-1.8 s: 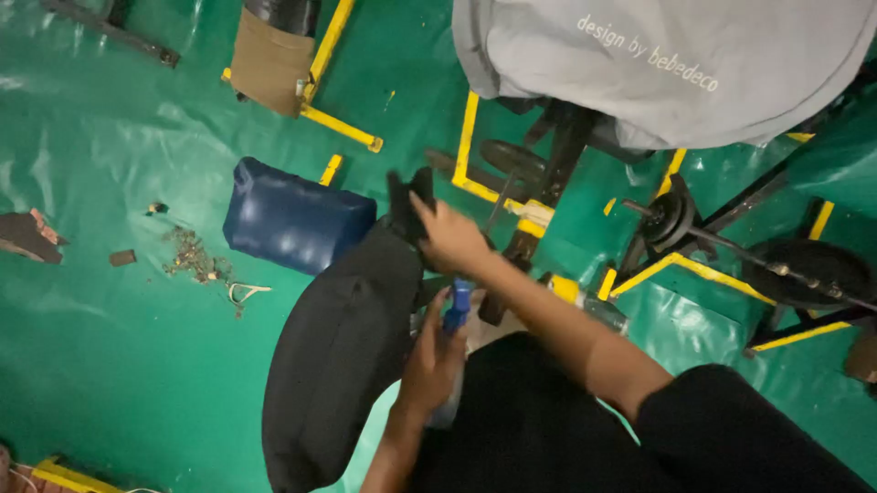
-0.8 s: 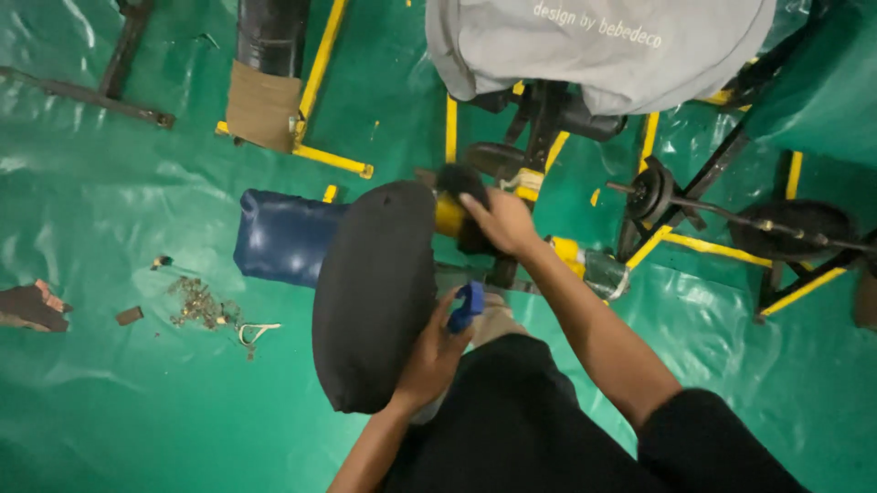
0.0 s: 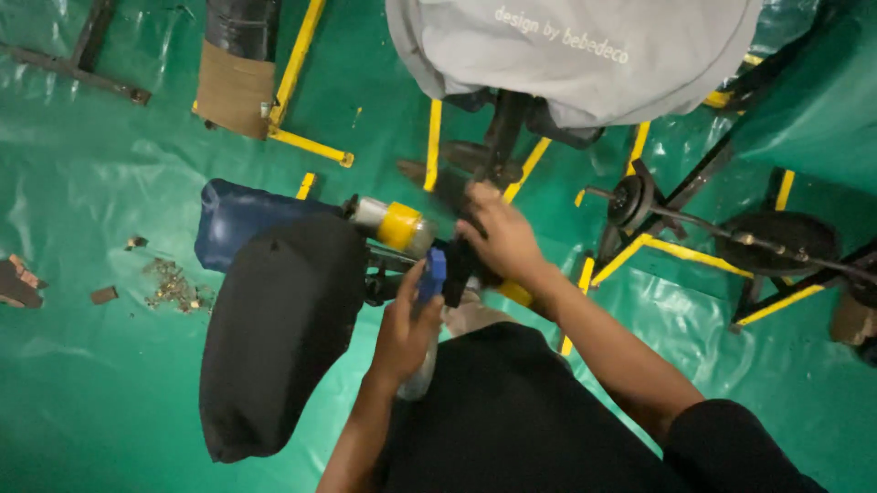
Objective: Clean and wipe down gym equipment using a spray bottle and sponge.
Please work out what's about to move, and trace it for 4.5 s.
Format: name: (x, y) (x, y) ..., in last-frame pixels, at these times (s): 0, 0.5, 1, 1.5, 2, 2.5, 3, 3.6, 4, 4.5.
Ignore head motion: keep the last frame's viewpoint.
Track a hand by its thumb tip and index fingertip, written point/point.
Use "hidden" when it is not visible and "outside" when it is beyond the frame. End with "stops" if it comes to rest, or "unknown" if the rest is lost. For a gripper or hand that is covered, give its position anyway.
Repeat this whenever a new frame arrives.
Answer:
clear spray bottle with blue nozzle: (425, 322) (404, 364) (389, 395) (416, 395) (475, 379) (461, 362) (423, 367) (398, 372) (415, 368) (397, 375)
black and yellow sponge cloth: (463, 212) (525, 226) (554, 362) (520, 276) (536, 280) (532, 271) (539, 314) (510, 294) (521, 287) (559, 328)
left hand: (439, 300)/(425, 264) (425, 344)/(422, 304) (410, 382)/(413, 337) (438, 376)/(434, 333) (486, 352)/(472, 313) (478, 339)/(471, 300) (452, 357)/(458, 314) (428, 361)/(434, 318) (444, 353)/(449, 312) (423, 364)/(428, 320)
right hand: (461, 228)/(469, 204) (517, 260)/(526, 245) (566, 369)/(561, 369) (510, 306)/(519, 250) (533, 307)/(533, 277) (515, 249)/(528, 259) (536, 335)/(553, 315) (493, 310)/(509, 260) (519, 282)/(535, 269) (585, 329)/(565, 320)

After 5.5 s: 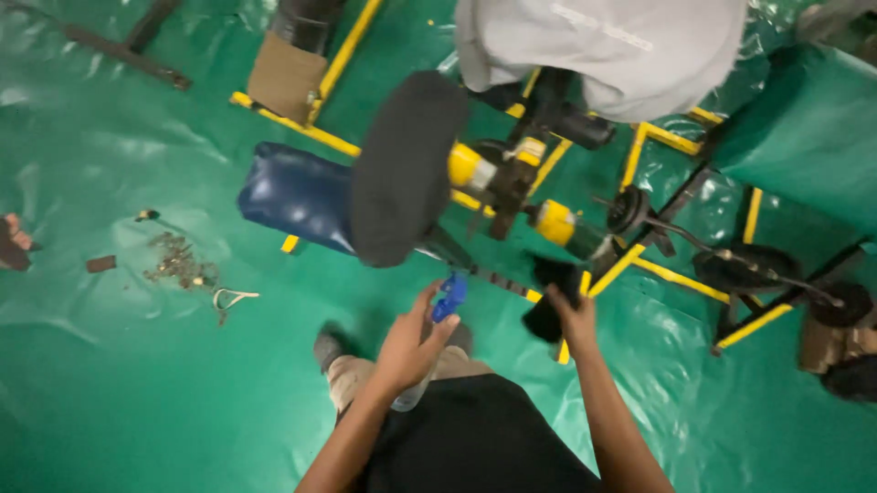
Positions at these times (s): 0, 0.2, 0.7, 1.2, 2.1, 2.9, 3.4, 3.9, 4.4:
clear spray bottle with blue nozzle: (432, 340) (347, 347) (139, 369) (110, 256) outside outside outside outside outside
black and yellow sponge cloth: (554, 297) (466, 326) (288, 299) (226, 219) (159, 101) (148, 30) outside outside (297, 19)
left hand: (454, 320)/(438, 281) (368, 327)/(360, 290) (155, 346)/(148, 314) (123, 248)/(110, 212) outside/(10, 31) outside outside outside outside
right hand: (552, 291)/(551, 293) (457, 322)/(468, 324) (279, 308)/(295, 287) (222, 229)/(242, 209) (153, 113)/(173, 116) (139, 42)/(165, 54) outside outside/(226, 7) (310, 28)/(304, 50)

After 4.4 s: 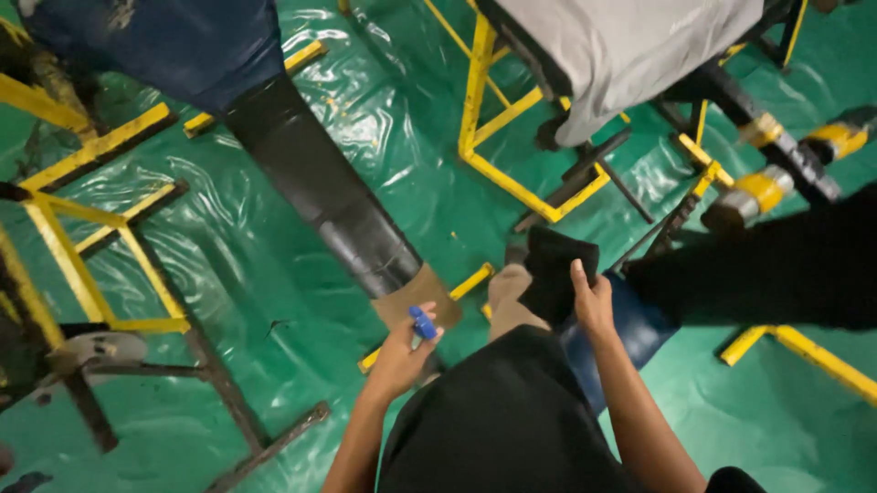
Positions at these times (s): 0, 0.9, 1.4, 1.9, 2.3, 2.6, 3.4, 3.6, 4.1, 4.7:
clear spray bottle with blue nozzle: (421, 337) (518, 121) (417, 88) (260, 27) outside outside outside outside outside outside
black and yellow sponge cloth: (556, 273) (552, 129) (475, 85) (370, 2) outside outside outside stops
left hand: (439, 333)/(430, 307) (536, 108)/(517, 109) (429, 70)/(416, 74) (267, 6)/(257, 16) outside outside outside outside outside outside
right hand: (575, 265)/(570, 281) (546, 112)/(539, 108) (488, 57)/(465, 61) outside outside outside outside outside outside outside

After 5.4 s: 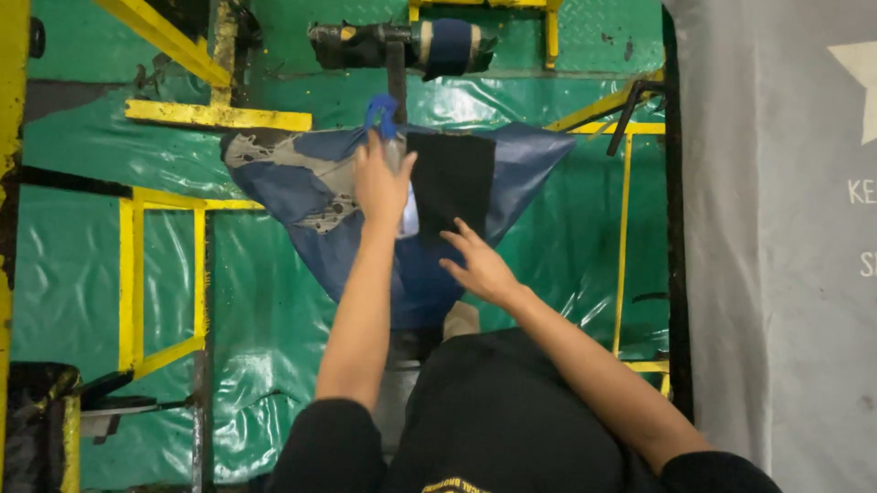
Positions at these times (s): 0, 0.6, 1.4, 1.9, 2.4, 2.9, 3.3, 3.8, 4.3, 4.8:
grey printed fabric cover: (784, 240) (784, 240) (784, 240) (784, 240) (784, 240) (784, 240) (784, 240) (784, 240) outside outside
left hand: (411, 155)/(369, 128) (425, 183)/(368, 146) (421, 139)/(381, 110) (420, 171)/(364, 131) (417, 173)/(357, 138) (423, 229)/(378, 197) (550, 284)/(537, 244) (673, 402)/(662, 367) (703, 400)/(695, 392) (635, 394)/(649, 372)
right hand: (444, 264)/(444, 231) (472, 259)/(475, 227) (516, 294)/(523, 265) (468, 257)/(472, 224) (456, 240)/(458, 208) (484, 259)/(486, 226) (566, 302)/(578, 271) (682, 483)/(668, 455) outside outside

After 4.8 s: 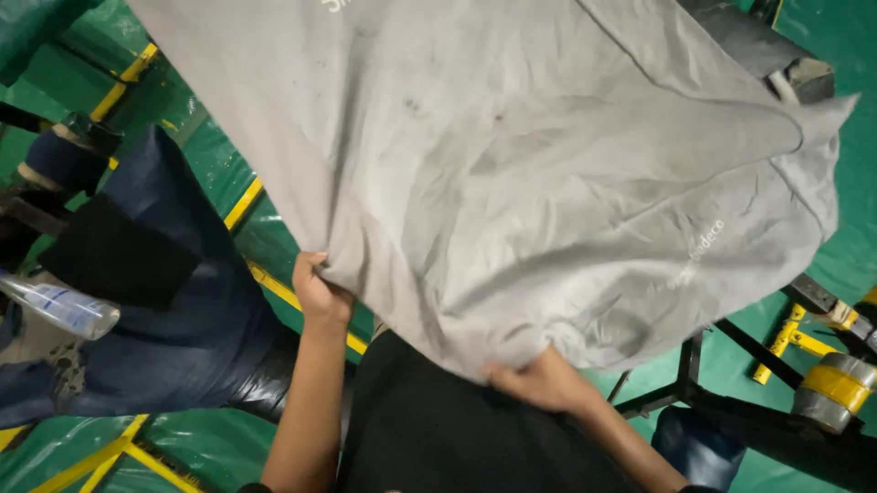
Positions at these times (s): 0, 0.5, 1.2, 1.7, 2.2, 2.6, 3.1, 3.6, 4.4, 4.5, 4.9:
grey printed fabric cover: (507, 171) (516, 161) (482, 162) (442, 253) (508, 405) (457, 472) outside outside (329, 404) (325, 410) (323, 416)
left hand: (322, 253)/(333, 223) (370, 230)/(371, 224) (403, 272)/(396, 254) (403, 325)/(395, 307) (525, 469)/(468, 421) outside outside outside (232, 427)/(215, 491) (248, 407)/(210, 465) (248, 378)/(204, 429)
right hand: (489, 370)/(487, 336) (704, 226)/(696, 221) (497, 57)/outside (500, 278)/(470, 260) outside outside (480, 471)/(446, 452) outside (417, 348)/(400, 321) (396, 337)/(379, 311) (331, 305)/(309, 280)

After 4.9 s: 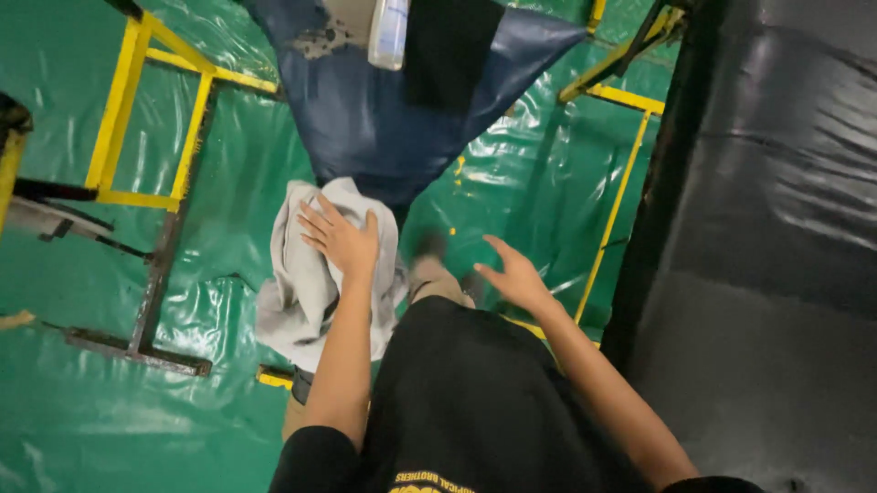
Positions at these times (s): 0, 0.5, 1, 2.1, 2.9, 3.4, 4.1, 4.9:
clear spray bottle with blue nozzle: (391, 25) (391, 25) (401, 10) (683, 292) (680, 290) (661, 260) (657, 344) outside
black and yellow sponge cloth: (451, 52) (451, 52) (463, 57) outside (688, 375) (785, 330) (623, 408) outside
left hand: (372, 213)/(315, 194) (387, 19)/outside (417, 5)/outside (751, 325)/(750, 307) (731, 320)/(739, 298) (707, 287)/(718, 272) (704, 390)/(710, 395) outside
right hand: (478, 268)/(488, 236) (431, 100)/(437, 27) (473, 79)/(473, 54) outside (662, 352)/(740, 356) (767, 284)/(840, 296) (602, 373)/(656, 396) outside

